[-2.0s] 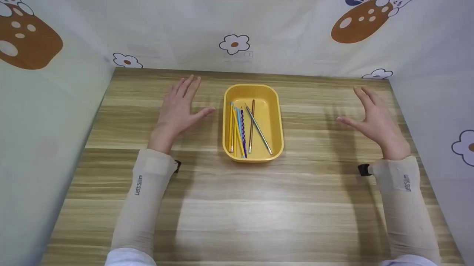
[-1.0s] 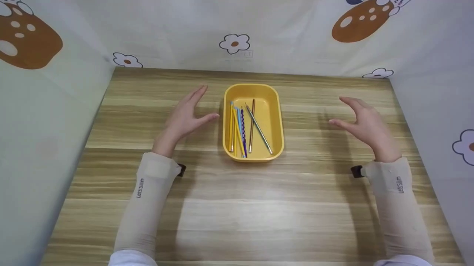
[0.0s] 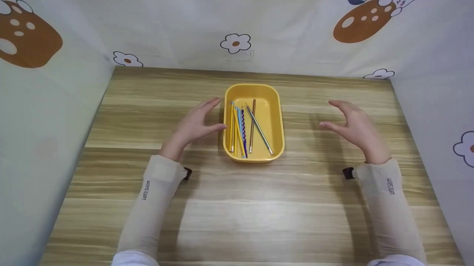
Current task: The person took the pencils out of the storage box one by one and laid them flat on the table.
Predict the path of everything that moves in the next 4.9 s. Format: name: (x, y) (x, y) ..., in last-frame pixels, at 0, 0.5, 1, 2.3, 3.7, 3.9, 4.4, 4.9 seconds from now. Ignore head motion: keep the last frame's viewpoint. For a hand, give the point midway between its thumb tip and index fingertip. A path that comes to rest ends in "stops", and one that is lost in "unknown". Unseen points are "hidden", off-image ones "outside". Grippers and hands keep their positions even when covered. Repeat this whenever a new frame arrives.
right hand: (322, 115) (317, 117) (310, 116) (285, 113) (250, 115) (248, 112) (247, 117) (249, 125)

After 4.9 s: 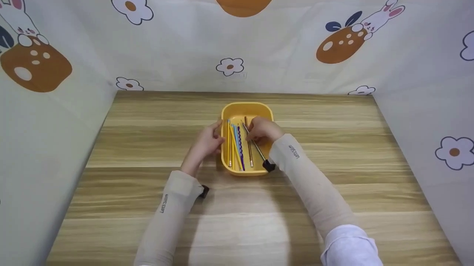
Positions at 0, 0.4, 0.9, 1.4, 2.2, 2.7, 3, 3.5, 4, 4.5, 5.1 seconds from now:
teal striped pencil: (255, 144) (252, 145) (252, 144) (251, 144) (252, 137) (257, 132) (261, 130) (272, 130) (284, 132) (292, 134) (303, 136)
left hand: (221, 131) (221, 131) (223, 131) (230, 136) (232, 138) (233, 138) (233, 138) (233, 138) (229, 135) (229, 135) unknown
right hand: (245, 140) (246, 144) (246, 144) (246, 144) (245, 129) (250, 124) (253, 123) (265, 124) (277, 125) (286, 127) (297, 129)

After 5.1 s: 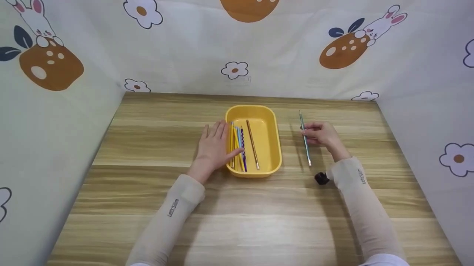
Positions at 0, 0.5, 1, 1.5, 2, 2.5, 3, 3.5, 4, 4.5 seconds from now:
right hand: (299, 132) (305, 136) (306, 139) (305, 141) (305, 141) (305, 141) (306, 142) (306, 139) (306, 133) (298, 126)

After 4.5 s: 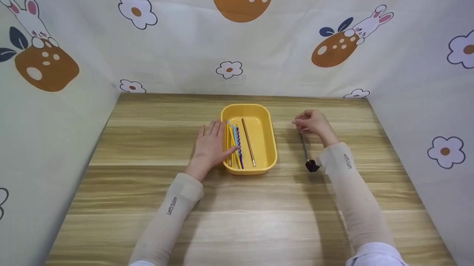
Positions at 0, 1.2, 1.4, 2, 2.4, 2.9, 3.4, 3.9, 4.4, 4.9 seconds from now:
right hand: (292, 123) (259, 117) (254, 118) (241, 120) (234, 125) (229, 131) (230, 137) (227, 141) (231, 140) (229, 135)

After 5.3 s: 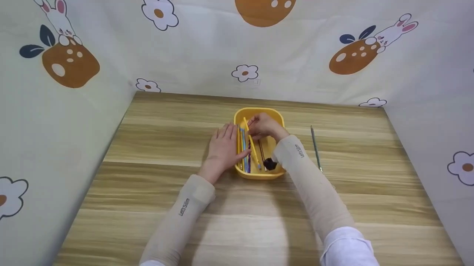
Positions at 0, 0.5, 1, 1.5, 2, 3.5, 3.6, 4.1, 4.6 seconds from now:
yellow pencil with blue end: (252, 143) (256, 136) (260, 133) (273, 131) (283, 131) (317, 139) (320, 140) (327, 144) (328, 147)
right hand: (245, 132) (250, 125) (255, 121) (269, 119) (280, 118) (316, 128) (318, 129) (326, 133) (326, 136)

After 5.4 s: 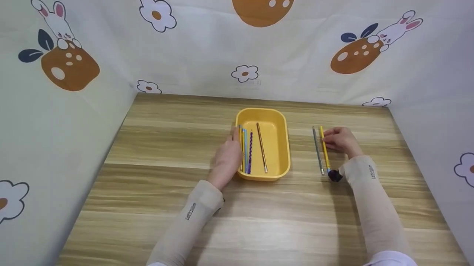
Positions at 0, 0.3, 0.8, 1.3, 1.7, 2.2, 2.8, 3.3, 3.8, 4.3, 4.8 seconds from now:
right hand: (320, 139) (319, 140) (319, 140) (318, 140) (319, 141) (319, 141) (321, 140) (322, 138) (323, 136) (321, 134) (312, 130)

